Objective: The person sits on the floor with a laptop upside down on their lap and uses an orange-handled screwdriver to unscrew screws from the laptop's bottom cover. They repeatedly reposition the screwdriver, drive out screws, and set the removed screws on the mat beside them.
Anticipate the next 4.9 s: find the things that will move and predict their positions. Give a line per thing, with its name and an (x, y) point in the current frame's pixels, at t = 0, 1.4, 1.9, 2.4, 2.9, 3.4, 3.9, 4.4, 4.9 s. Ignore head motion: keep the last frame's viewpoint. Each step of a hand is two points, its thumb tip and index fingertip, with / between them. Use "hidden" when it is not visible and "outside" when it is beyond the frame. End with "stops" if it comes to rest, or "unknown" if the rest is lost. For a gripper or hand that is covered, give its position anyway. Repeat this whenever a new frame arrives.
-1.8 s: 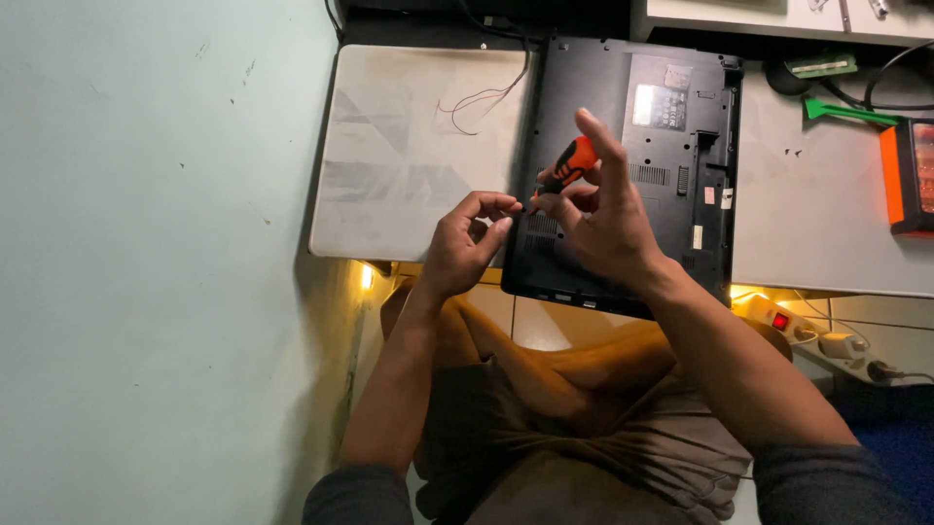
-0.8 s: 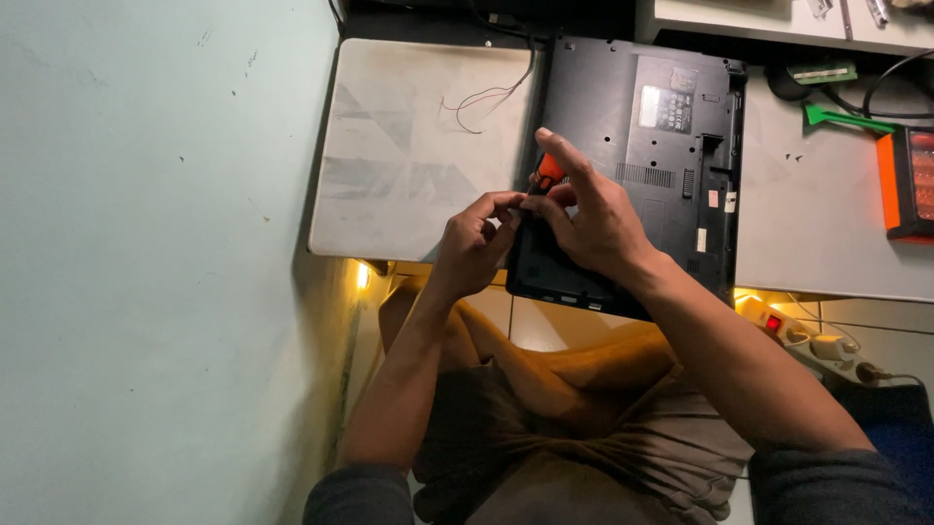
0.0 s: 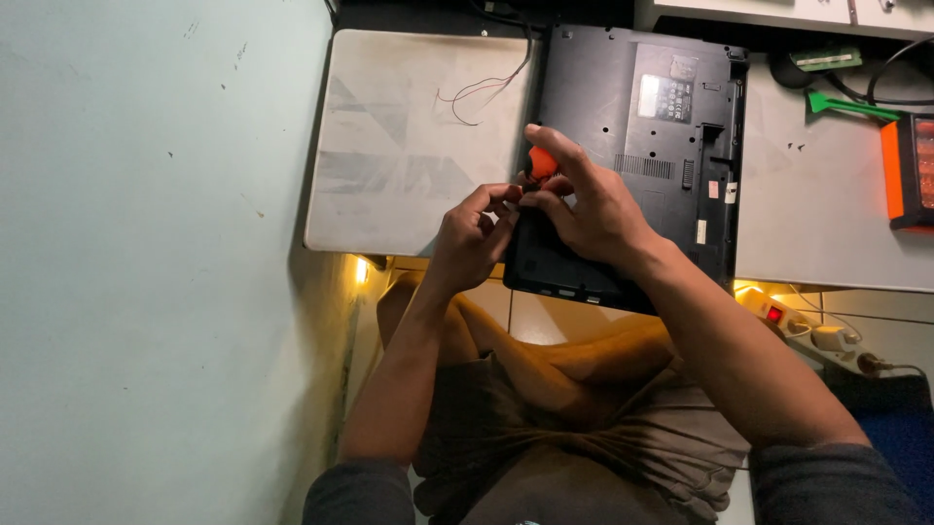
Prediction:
orange and black screwdriver: (537, 168) (524, 258) (526, 260) (523, 258) (519, 262) (526, 260) (532, 262) (529, 255) (527, 256)
left hand: (512, 216)/(517, 192) (514, 277)/(509, 262) (516, 276)/(521, 264) (522, 275)/(523, 237) (516, 281)/(525, 259) (513, 280)/(522, 265) (523, 286)/(526, 250) (524, 275)/(530, 245) (514, 270)/(527, 250)
right hand: (530, 203)/(538, 131) (527, 279)/(519, 229) (525, 280)/(513, 242) (519, 294)/(503, 244) (535, 265)/(502, 245) (540, 270)/(508, 254) (527, 288)/(508, 255) (537, 277)/(513, 238) (538, 266)/(513, 245)

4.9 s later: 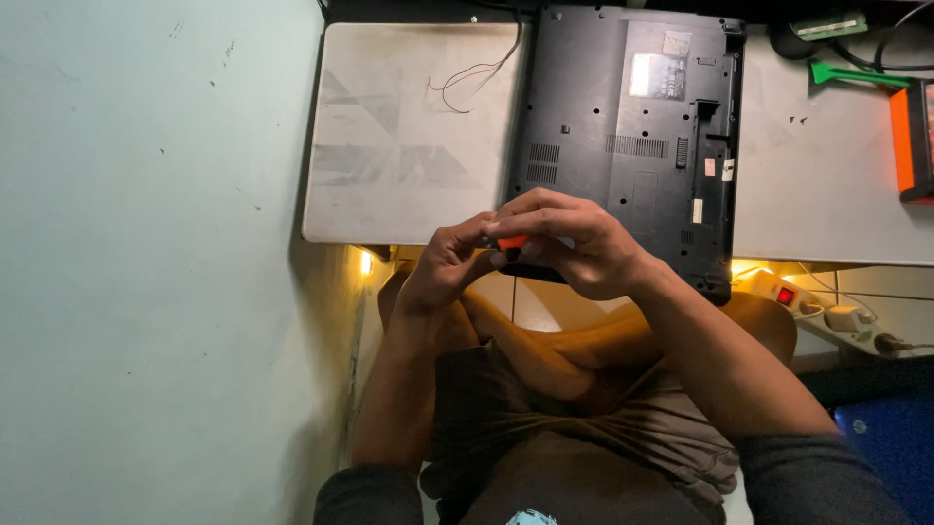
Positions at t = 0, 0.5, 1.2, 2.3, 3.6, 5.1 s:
orange and black screwdriver: (511, 245) (514, 247) (507, 244) (580, 202) (590, 249) (585, 246)
left hand: (503, 260)/(516, 240) (511, 267)/(513, 238) (522, 271)/(511, 242) (517, 278)/(518, 235) (515, 273)/(517, 238) (551, 283)/(544, 223)
right hand: (524, 255)/(495, 235) (511, 274)/(495, 242) (508, 277)/(483, 221) (573, 238)/(580, 151) (578, 278)/(590, 218) (577, 273)/(580, 214)

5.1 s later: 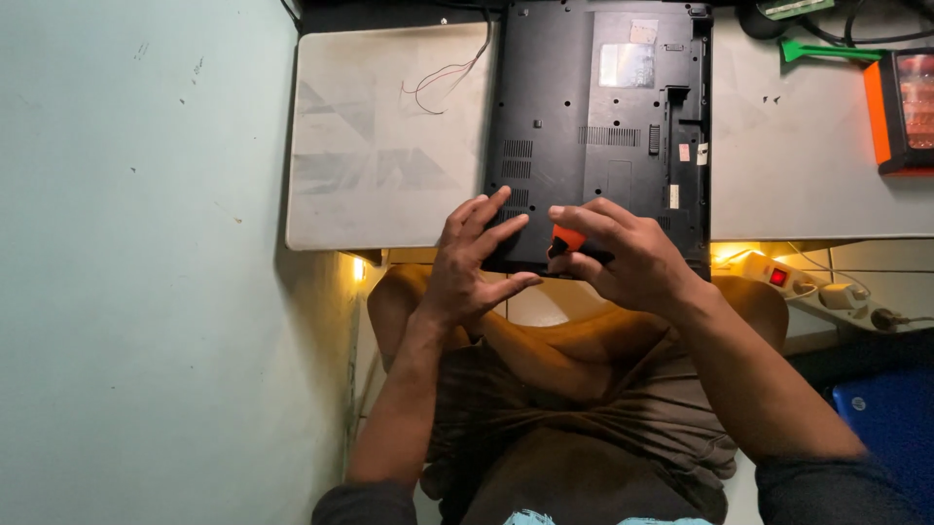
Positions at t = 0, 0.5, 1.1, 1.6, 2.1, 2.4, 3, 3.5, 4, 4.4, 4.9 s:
left hand: (536, 279)/(524, 220) (550, 278)/(536, 222) (542, 274)/(545, 234) (536, 277)/(546, 248) (535, 277)/(544, 250) (534, 275)/(546, 255) (530, 273)/(545, 257) (545, 260)/(561, 229) (550, 264)/(554, 238) (553, 263)/(545, 237) (542, 258)/(543, 214)
right hand: (559, 267)/(555, 208) (563, 259)/(554, 205) (574, 254)/(565, 207) (579, 251)/(559, 219) (556, 280)/(565, 212) (558, 273)/(569, 208) (559, 271)/(567, 208) (565, 264)/(565, 212) (571, 259)/(560, 224) (571, 269)/(556, 224) (562, 279)/(557, 213)

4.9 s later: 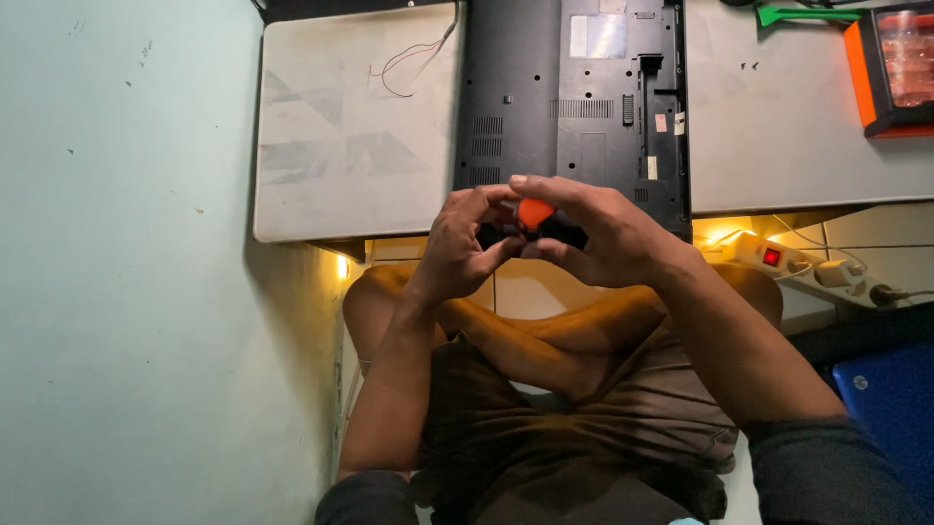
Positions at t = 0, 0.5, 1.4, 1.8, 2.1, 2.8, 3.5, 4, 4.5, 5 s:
orange and black screwdriver: (533, 216) (542, 205) (740, 193) (712, 216) (699, 227) (694, 234) (689, 227) (685, 233) (692, 223) (759, 204)
left hand: (520, 240)/(518, 194) (527, 256)/(514, 170) (535, 264)/(531, 237) stops
right hand: (535, 255)/(522, 184) (539, 247)/(538, 179) (701, 231)/(788, 143) (680, 254)/(745, 181) (673, 258)/(730, 194) (679, 260)/(718, 204) (680, 256)/(710, 198) (669, 256)/(702, 206) (657, 260)/(715, 185) (701, 242)/(816, 153)

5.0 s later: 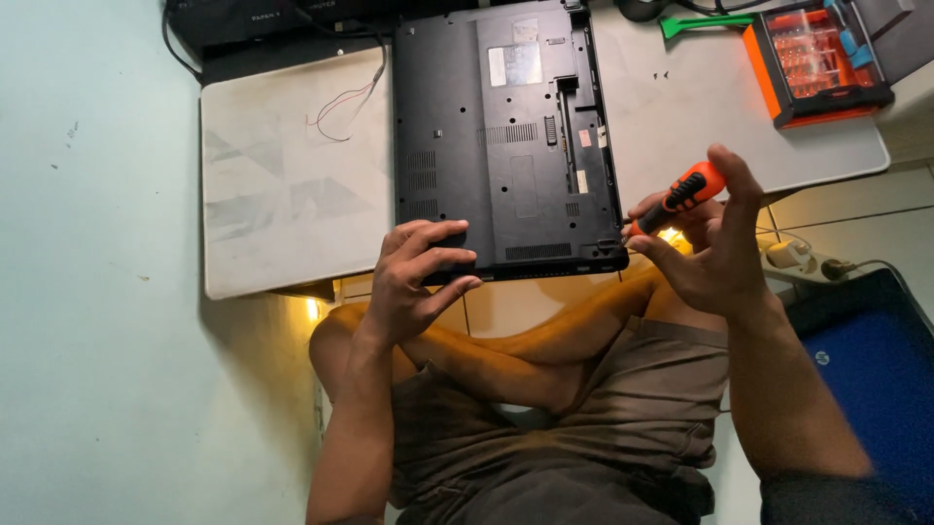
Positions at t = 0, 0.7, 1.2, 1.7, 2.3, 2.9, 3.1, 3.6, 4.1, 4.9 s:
orange and black screwdriver: (676, 200) (633, 230) (631, 236) (628, 237) (629, 237) (626, 239) (636, 234) (629, 235) (621, 241) (614, 241)
left hand: (478, 282)/(470, 259) (477, 282)/(469, 260) (477, 283)/(469, 260) (478, 283)/(469, 261) (478, 281)/(469, 260) (610, 268)/(611, 221) (608, 258)/(621, 239) (574, 307)/(577, 286) (577, 288)/(585, 276) (568, 287)/(576, 278)
right hand: (635, 242)/(713, 148) (609, 266)/(648, 200) (608, 268)/(642, 214) (623, 260)/(637, 215) (623, 261)/(637, 214) (627, 259)/(631, 217) (634, 251)/(635, 213) (643, 246)/(633, 226) (640, 247)/(623, 241) (619, 264)/(608, 233)

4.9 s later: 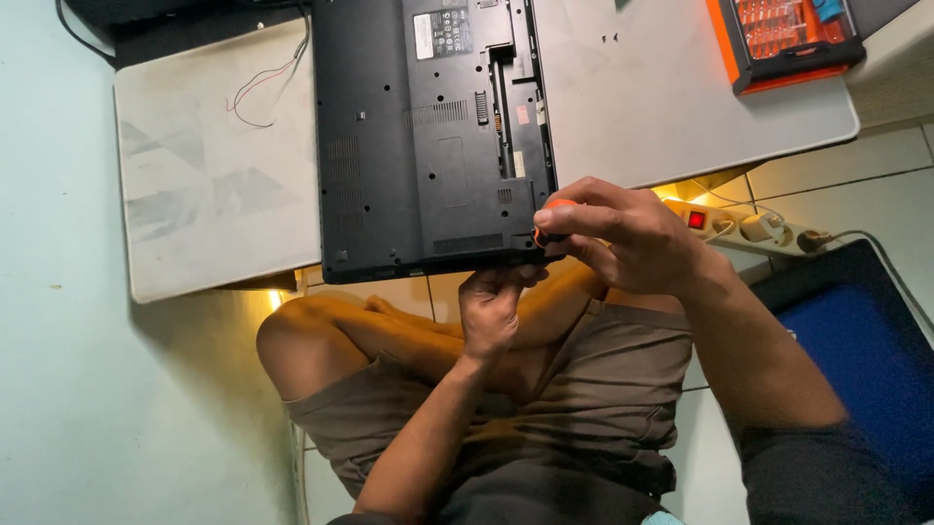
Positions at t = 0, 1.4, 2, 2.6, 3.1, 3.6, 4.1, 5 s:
orange and black screwdriver: (552, 225) (579, 239) (568, 236) (572, 238) (571, 235) (570, 224) (575, 219) (580, 218)
left hand: (523, 269)/(531, 260) (530, 267)/(541, 261) (531, 265)/(547, 256) (537, 267)/(550, 262) (536, 267)/(550, 267) (553, 313)/(557, 313) (561, 259)/(573, 217) (575, 251)/(576, 215)
right hand: (562, 248)/(539, 218) (571, 262)/(594, 217) (579, 253)/(561, 243) (576, 258)/(567, 227) (582, 260)/(567, 238) (569, 265)/(558, 229) (582, 242)/(567, 223) (580, 239)/(579, 196)

